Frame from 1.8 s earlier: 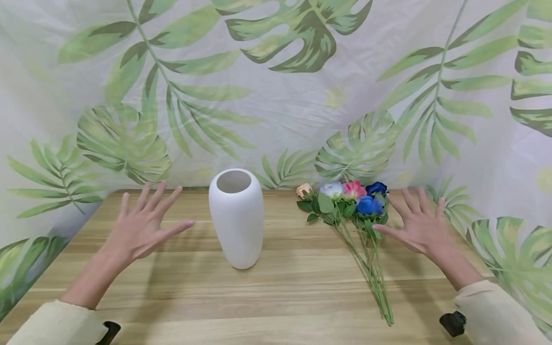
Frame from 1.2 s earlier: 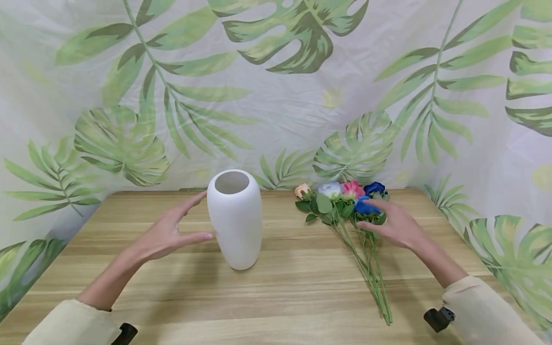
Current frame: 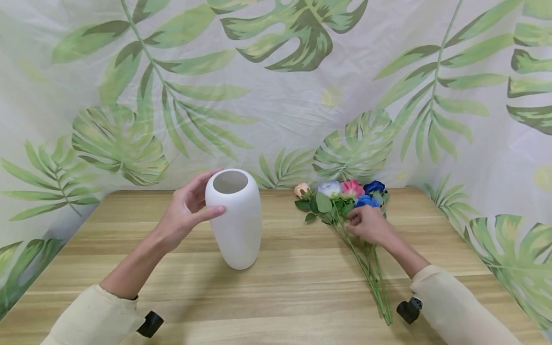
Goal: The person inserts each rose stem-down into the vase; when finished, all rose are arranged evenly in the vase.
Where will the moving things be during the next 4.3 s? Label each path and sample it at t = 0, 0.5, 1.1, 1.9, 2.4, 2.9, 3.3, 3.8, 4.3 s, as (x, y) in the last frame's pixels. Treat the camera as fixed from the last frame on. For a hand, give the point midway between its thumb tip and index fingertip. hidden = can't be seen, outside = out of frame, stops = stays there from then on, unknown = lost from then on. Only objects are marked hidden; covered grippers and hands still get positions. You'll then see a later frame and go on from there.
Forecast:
pale lavender-white rose: (338, 212) (338, 212) (338, 212) (341, 202) (346, 184) (348, 163) (345, 146) (341, 107) (340, 67)
right hand: (335, 223) (330, 229) (333, 225) (337, 213) (341, 200) (342, 181) (338, 169) (332, 140) (323, 105)

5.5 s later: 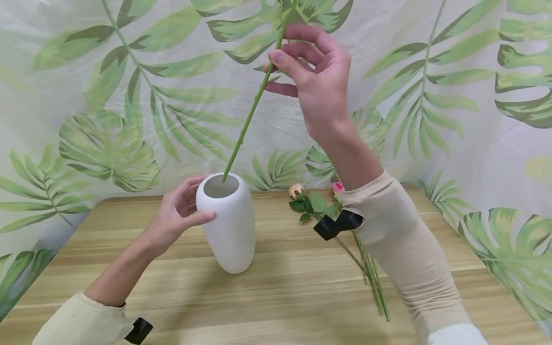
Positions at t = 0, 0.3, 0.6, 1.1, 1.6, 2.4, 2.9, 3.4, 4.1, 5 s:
pale lavender-white rose: (281, 34) (273, 41) (259, 58) (242, 68) (226, 102) (212, 114) (217, 121) (209, 129) (218, 151) (188, 159)
right hand: (267, 49) (254, 68) (244, 97) (230, 105) (222, 142) (219, 157) (217, 163) (219, 167) (219, 166) (229, 169)

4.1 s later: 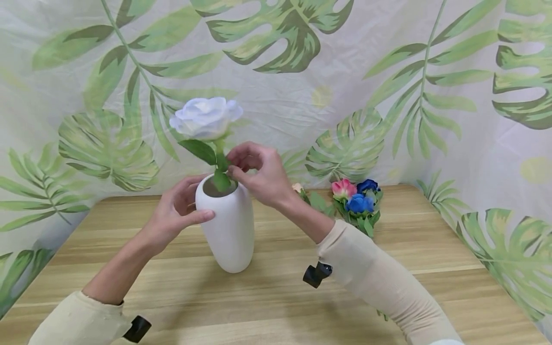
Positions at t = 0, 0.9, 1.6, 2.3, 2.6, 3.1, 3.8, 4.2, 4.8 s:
pale lavender-white rose: (218, 151) (192, 159) stops
peach rose: (316, 203) (316, 203) (316, 203) (316, 203) (316, 203) (319, 218) (313, 212) (311, 198) (309, 188)
right hand: (219, 166) (230, 170) (287, 181) (316, 211) (317, 219) (314, 222) (309, 214) (309, 201) (308, 191)

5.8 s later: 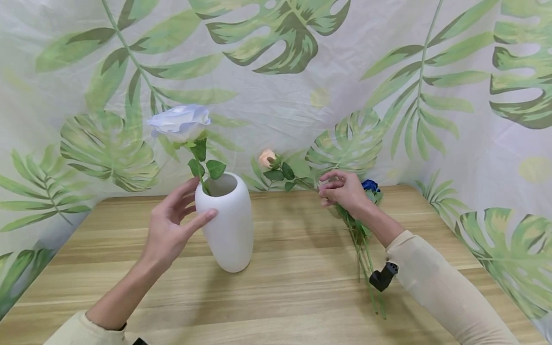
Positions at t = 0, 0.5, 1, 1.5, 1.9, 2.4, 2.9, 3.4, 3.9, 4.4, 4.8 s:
peach rose: (298, 180) (303, 164) (302, 153) (298, 133) (294, 104) (294, 89) (280, 61) (254, 51) (238, 80) (233, 90) (223, 99)
right hand: (309, 186) (309, 178) (300, 177) (294, 164) (281, 143) (276, 128) (263, 99) (235, 91) (225, 117) (219, 118) (216, 124)

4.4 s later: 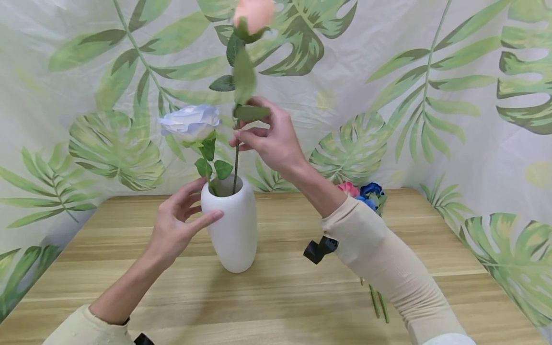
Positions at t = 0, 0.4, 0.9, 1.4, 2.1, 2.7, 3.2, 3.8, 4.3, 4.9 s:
peach rose: (241, 91) (230, 100) (233, 114) (230, 122) (231, 133) (231, 146) (234, 153) (235, 160) (232, 160) (229, 170)
right hand: (226, 119) (223, 125) (221, 132) (223, 140) (225, 135) (225, 151) (225, 150) (225, 151) (223, 151) (221, 155)

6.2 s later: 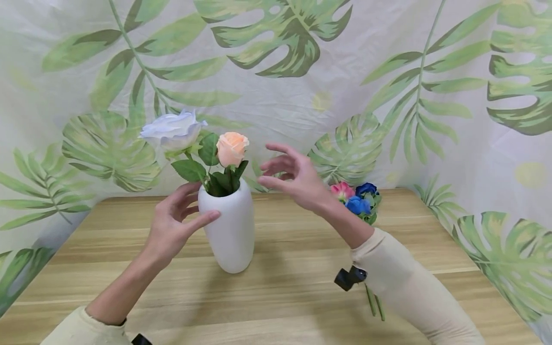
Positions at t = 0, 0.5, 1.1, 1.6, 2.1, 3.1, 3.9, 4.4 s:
bright blue rose: (360, 217) (360, 217) (360, 217) (357, 227) (363, 222) (356, 168) (343, 157) (343, 157)
right hand: (254, 162) (315, 192) (354, 223) (352, 238) (359, 231) (354, 183) (342, 168) (336, 165)

